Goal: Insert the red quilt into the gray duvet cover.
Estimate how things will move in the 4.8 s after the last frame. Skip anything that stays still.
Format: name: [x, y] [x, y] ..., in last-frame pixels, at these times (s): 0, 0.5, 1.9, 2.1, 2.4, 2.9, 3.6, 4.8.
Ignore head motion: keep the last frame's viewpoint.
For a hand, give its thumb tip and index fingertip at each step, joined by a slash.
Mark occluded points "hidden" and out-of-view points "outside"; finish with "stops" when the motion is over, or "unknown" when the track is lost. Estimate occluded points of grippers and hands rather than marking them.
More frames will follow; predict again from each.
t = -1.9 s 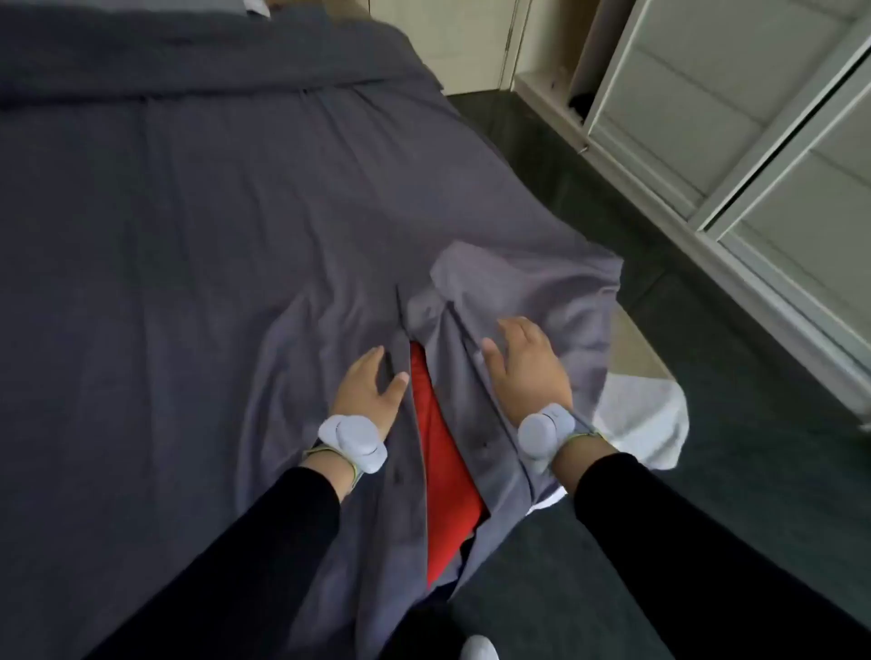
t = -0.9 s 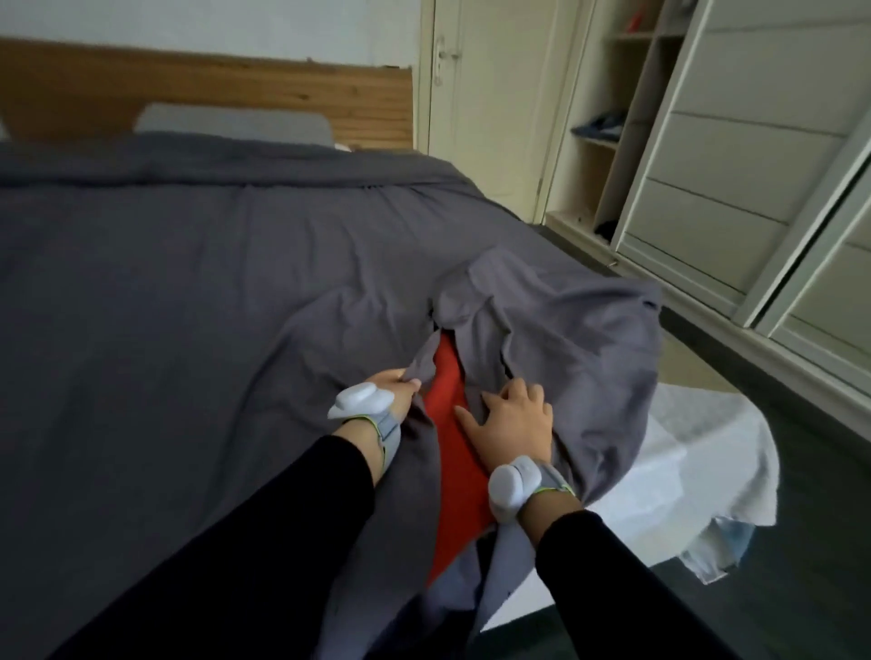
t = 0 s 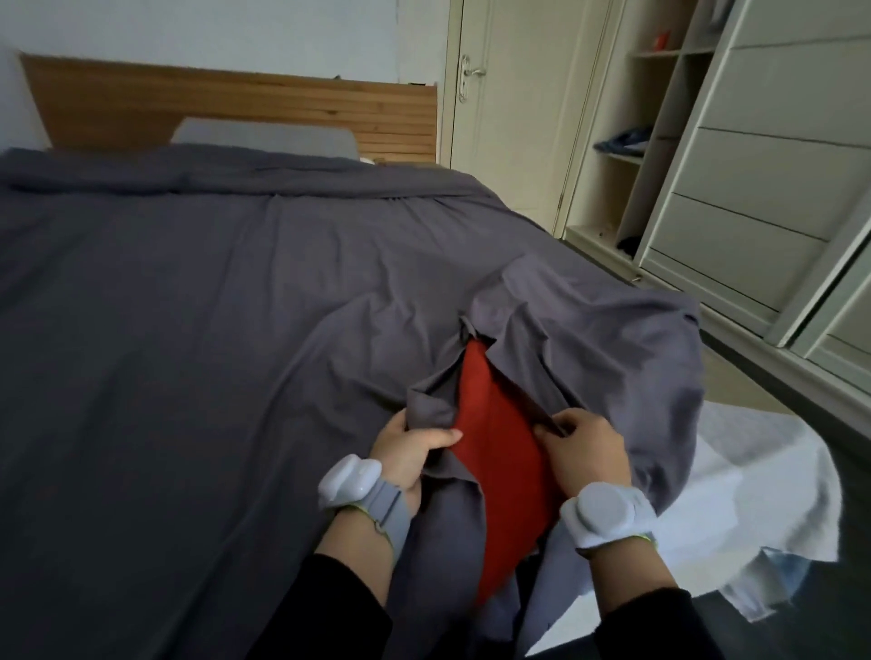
left hand: [461, 433]/[449, 410] [381, 401]/[368, 379] [384, 415]/[392, 413] [403, 419]/[380, 464] [413, 379]/[428, 396] [432, 364]/[456, 376] [434, 380]/[450, 394] [440, 399]/[449, 407]
right hand: [539, 423]/[544, 425] [488, 414]/[486, 416] [492, 410]/[490, 410] [492, 409]/[489, 409] [499, 401]/[492, 401] [522, 378]/[511, 375] [492, 394]/[485, 392] [482, 409]/[479, 410]

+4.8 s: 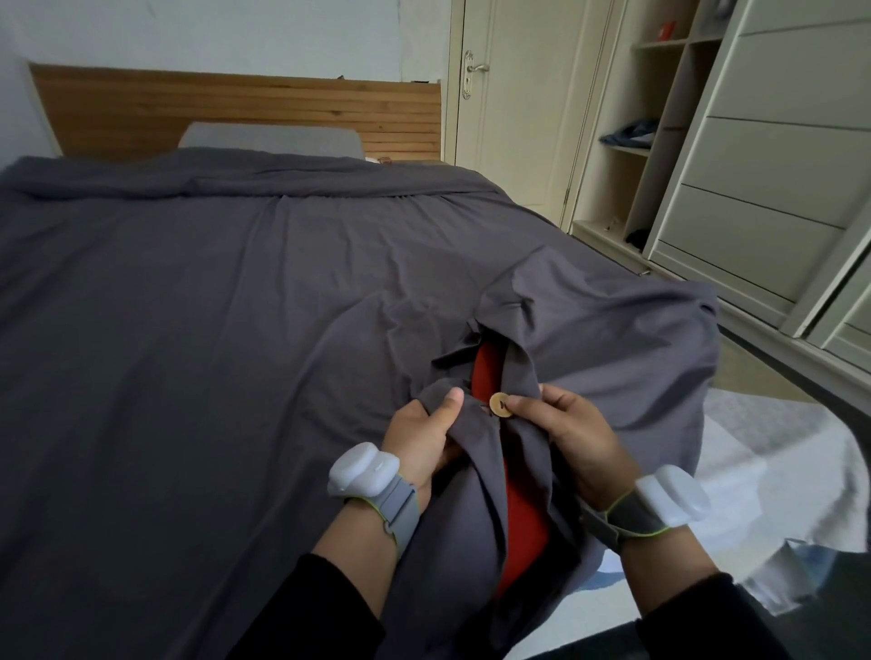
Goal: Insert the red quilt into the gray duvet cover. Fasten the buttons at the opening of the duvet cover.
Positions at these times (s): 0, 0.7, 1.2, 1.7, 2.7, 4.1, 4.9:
gray duvet cover: [327, 354] [328, 357] [328, 356] [327, 357] [321, 339] [366, 332] [332, 350]
left hand: [459, 391]/[467, 399] [480, 428]/[484, 416] [500, 436]/[491, 426] [484, 415]/[487, 418] [503, 447]/[493, 420] [502, 448]/[508, 428] [472, 418]/[468, 413]
right hand: [502, 400]/[499, 402] [491, 425]/[497, 427] [489, 410]/[495, 423] [506, 403]/[496, 404] [496, 324]/[527, 317] [658, 328]/[630, 362] [521, 432]/[505, 416]

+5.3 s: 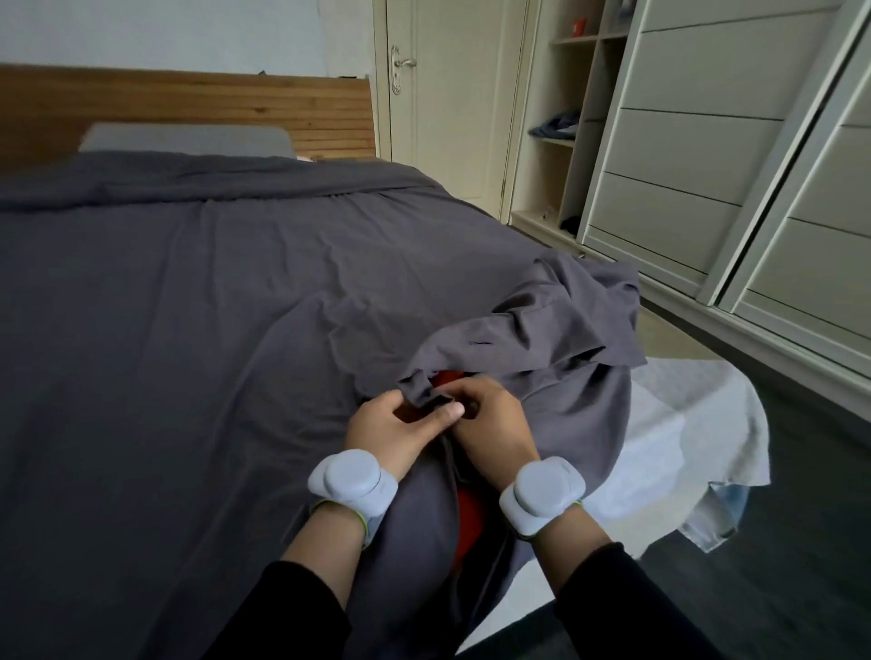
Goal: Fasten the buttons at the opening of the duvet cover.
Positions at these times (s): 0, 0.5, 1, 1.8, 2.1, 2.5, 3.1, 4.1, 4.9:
gray duvet cover: [272, 354] [268, 357] [267, 358] [280, 343] [287, 341] [309, 334] [320, 340] [312, 341] [312, 341]
left hand: [457, 401]/[440, 410] [420, 402]/[424, 408] [416, 399]/[417, 400] [318, 358]/[328, 375] [316, 424]/[312, 398] [440, 365]/[462, 351] [459, 343]/[462, 339] [446, 341]/[455, 353] [464, 380]/[467, 375]
right hand: [446, 411]/[432, 393] [424, 413]/[434, 400] [434, 412]/[428, 401] [515, 354]/[507, 355] [508, 357]/[504, 360] [491, 368]/[492, 374] [486, 376]/[487, 381] [482, 361]/[488, 365] [473, 379]/[473, 390]

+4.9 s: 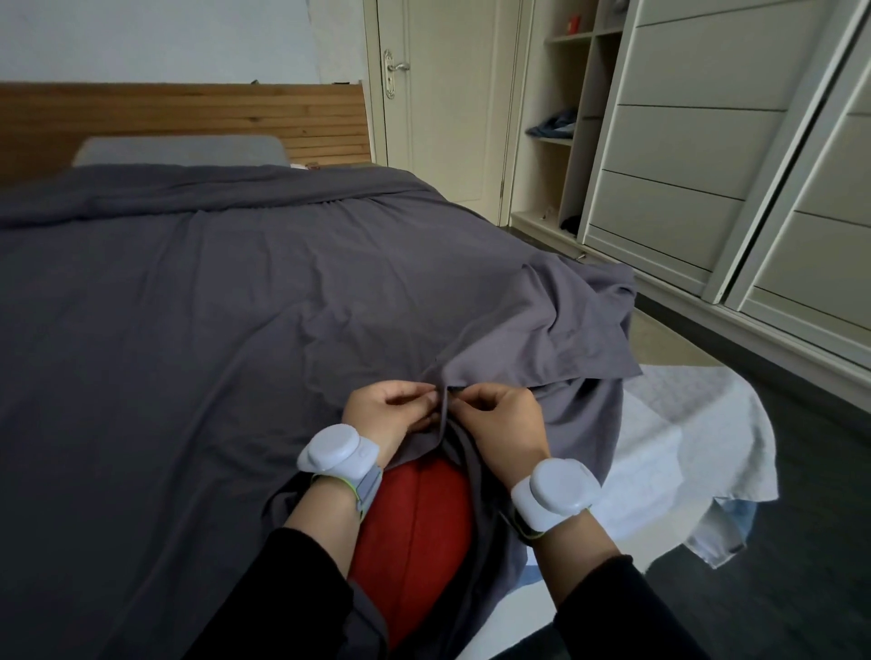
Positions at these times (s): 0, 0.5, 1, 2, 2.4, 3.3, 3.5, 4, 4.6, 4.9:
gray duvet cover: [269, 361] [272, 359] [256, 379] [142, 477] [82, 513] [35, 512] [23, 518] [30, 519] [32, 520] [50, 509]
left hand: [437, 397]/[440, 392] [440, 398]/[446, 392] [394, 376]/[385, 362] [293, 498]/[308, 497] [337, 564]/[316, 558] [255, 560]/[254, 505] [224, 540]/[234, 504] outside [306, 569]/[335, 572] [311, 571]/[339, 601]
right hand: [447, 395]/[446, 408] [459, 384]/[484, 423] [493, 367]/[494, 388] [527, 594]/[508, 595] [436, 642]/[433, 628] [382, 578]/[366, 578] [378, 568]/[360, 551] [339, 639]/[341, 625] [341, 591]/[355, 572] [345, 583]/[359, 580]

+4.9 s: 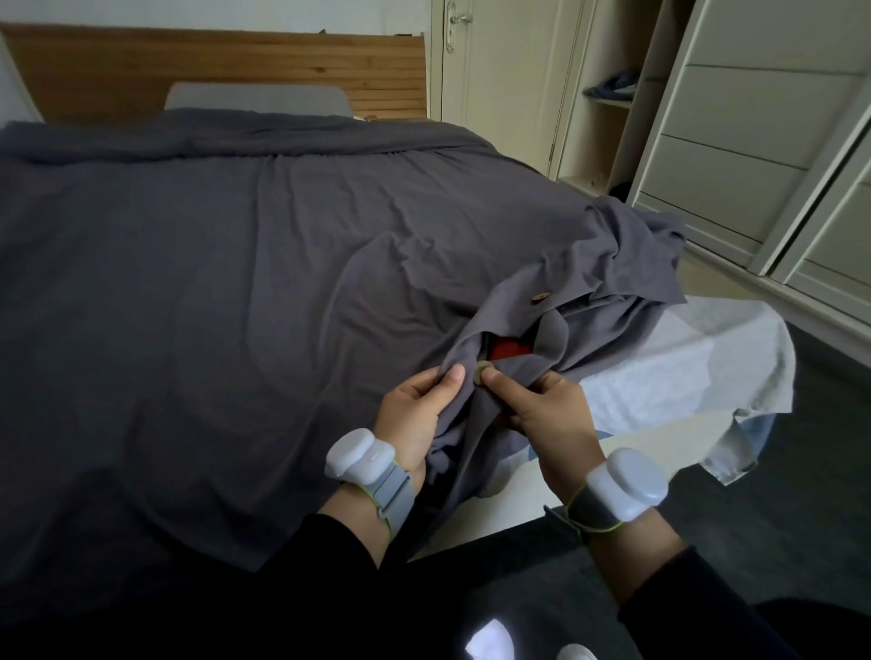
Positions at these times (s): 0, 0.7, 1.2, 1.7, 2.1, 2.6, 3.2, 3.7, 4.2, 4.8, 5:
gray duvet cover: [313, 302] [316, 306] [316, 307] [298, 313] [287, 302] [278, 308] [273, 315] [276, 313] [288, 311] [279, 309] [279, 310]
left hand: [461, 361]/[476, 382] [479, 389]/[476, 382] [470, 377]/[474, 379] [468, 477]/[435, 443] [375, 354]/[365, 329] [385, 391]/[380, 375] [384, 422]/[386, 413] [353, 397]/[376, 399] [423, 422]/[410, 410] [362, 382]/[364, 381] [383, 376]/[383, 384]
right hand: [481, 371]/[486, 375] [480, 364]/[491, 400] [484, 378]/[492, 403] [558, 322]/[543, 313] [537, 271]/[524, 266] [422, 324]/[433, 331] [429, 415]/[440, 413] [447, 415]/[447, 415] [430, 406]/[449, 404] [412, 388]/[418, 379] [403, 387]/[414, 386]

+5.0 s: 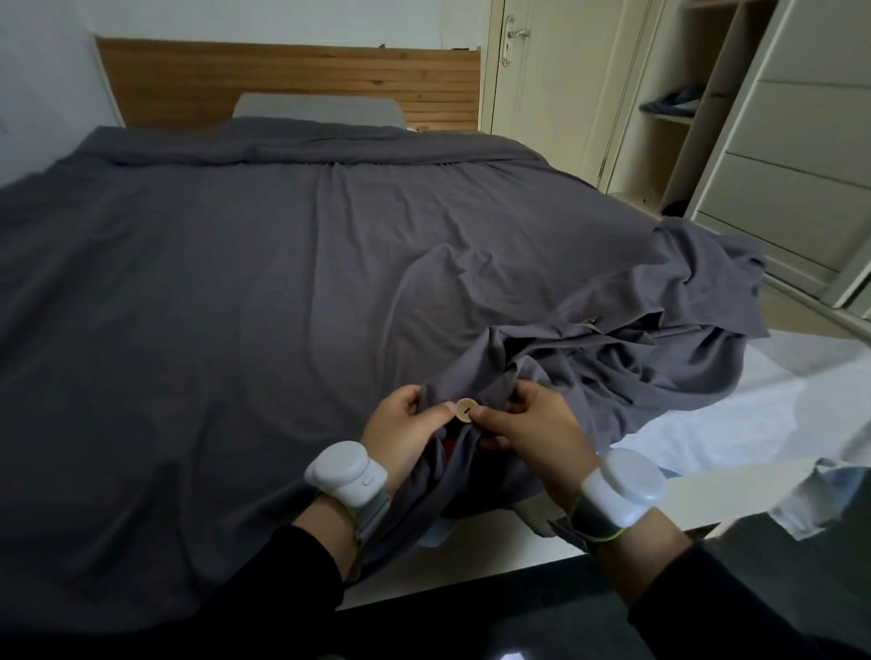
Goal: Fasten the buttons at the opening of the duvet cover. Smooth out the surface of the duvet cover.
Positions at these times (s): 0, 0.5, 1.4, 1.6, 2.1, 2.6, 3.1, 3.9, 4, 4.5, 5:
gray duvet cover: [352, 321] [353, 321] [355, 319] [354, 321] [349, 326] [322, 323] [297, 315] [274, 325] [272, 325] stops
left hand: [453, 397]/[452, 406] [451, 388]/[453, 414] [465, 409]/[466, 416] [457, 405]/[460, 418] [461, 414]/[465, 432] [329, 448]/[322, 450] [333, 394]/[328, 391] [325, 467]/[321, 424] [329, 470]/[328, 432] [281, 386]/[278, 397] [292, 396]/[313, 404]
right hand: [471, 410]/[481, 409] [469, 409]/[483, 408] [473, 402]/[489, 409] [478, 416]/[486, 406] [478, 427]/[482, 406] [507, 322]/[504, 306] [443, 343]/[457, 339] [341, 462]/[340, 456] [347, 470]/[348, 464] [336, 436]/[344, 440] [304, 430]/[318, 424]

